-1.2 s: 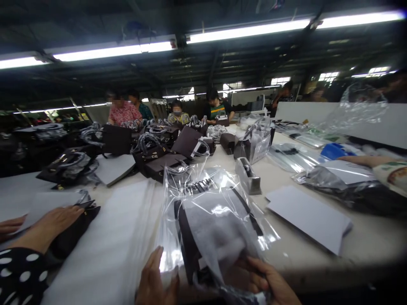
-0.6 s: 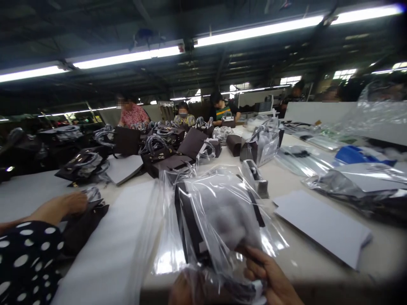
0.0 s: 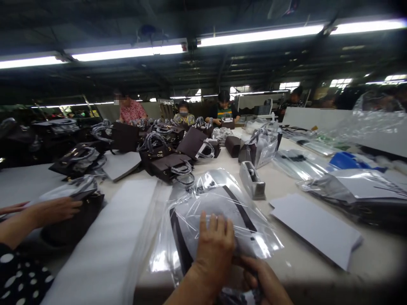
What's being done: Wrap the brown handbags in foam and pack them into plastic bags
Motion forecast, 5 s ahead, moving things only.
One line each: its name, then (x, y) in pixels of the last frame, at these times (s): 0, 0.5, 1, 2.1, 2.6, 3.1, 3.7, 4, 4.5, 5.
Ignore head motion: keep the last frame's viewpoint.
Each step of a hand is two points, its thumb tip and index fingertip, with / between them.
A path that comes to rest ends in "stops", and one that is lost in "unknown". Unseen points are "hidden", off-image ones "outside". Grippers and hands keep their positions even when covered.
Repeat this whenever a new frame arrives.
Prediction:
foam-wrapped brown handbag: (210, 230) (207, 224) (202, 205) (206, 199) (208, 200) (202, 198) (202, 200) (201, 203) (204, 202) (205, 200)
clear plastic bag: (207, 233) (204, 227) (196, 209) (199, 207) (201, 210) (194, 207) (198, 206) (195, 207) (198, 206) (200, 206)
white cardboard sheet: (315, 227) (315, 227) (315, 227) (312, 218) (315, 226) (264, 213) (204, 196) (199, 193) (202, 194) (203, 193)
white cardboard sheet: hidden hidden hidden hidden hidden (312, 218) (312, 218) (312, 218) (312, 214) (315, 205)
left hand: (234, 235)/(234, 226) (268, 248)/(267, 244) (244, 231)/(251, 215) (221, 228)/(220, 225) (216, 217)/(215, 217) (212, 210)/(212, 213) (217, 218)/(219, 219) (217, 227)/(215, 226) (229, 238)/(228, 222) (221, 228)/(223, 220)
right hand: (239, 255)/(235, 261) (244, 230)/(230, 230) unknown

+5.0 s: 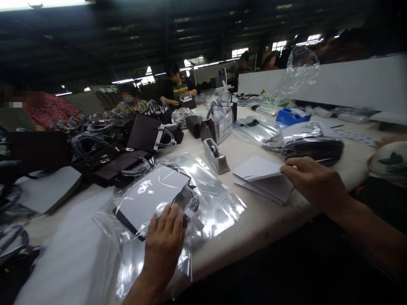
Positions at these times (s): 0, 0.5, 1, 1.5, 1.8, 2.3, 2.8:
foam-wrapped brown handbag: (156, 203) (156, 197) (154, 197) (154, 196) (153, 194) (145, 193) (135, 194)
clear plastic bag: (149, 213) (153, 204) (152, 204) (153, 206) (151, 204) (144, 206) (140, 207)
white cardboard sheet: (153, 195) (146, 185) (146, 185) (147, 185) (143, 183) (134, 182) hidden
white cardboard sheet: (259, 169) (256, 262) (211, 240) (190, 219) (181, 211) (172, 214) (172, 214)
left hand: (181, 225)/(181, 216) (165, 205)/(162, 198) (165, 204)/(163, 197) (166, 205)/(164, 198) (164, 202)/(161, 195) (149, 192)/(148, 189) (114, 187)/(118, 187)
right hand: (290, 171)/(284, 172) (276, 226)/(273, 223) (242, 216)/(239, 213) (213, 210)/(213, 205) (193, 202)/(192, 198) (199, 198)/(211, 187) (172, 194)/(172, 204)

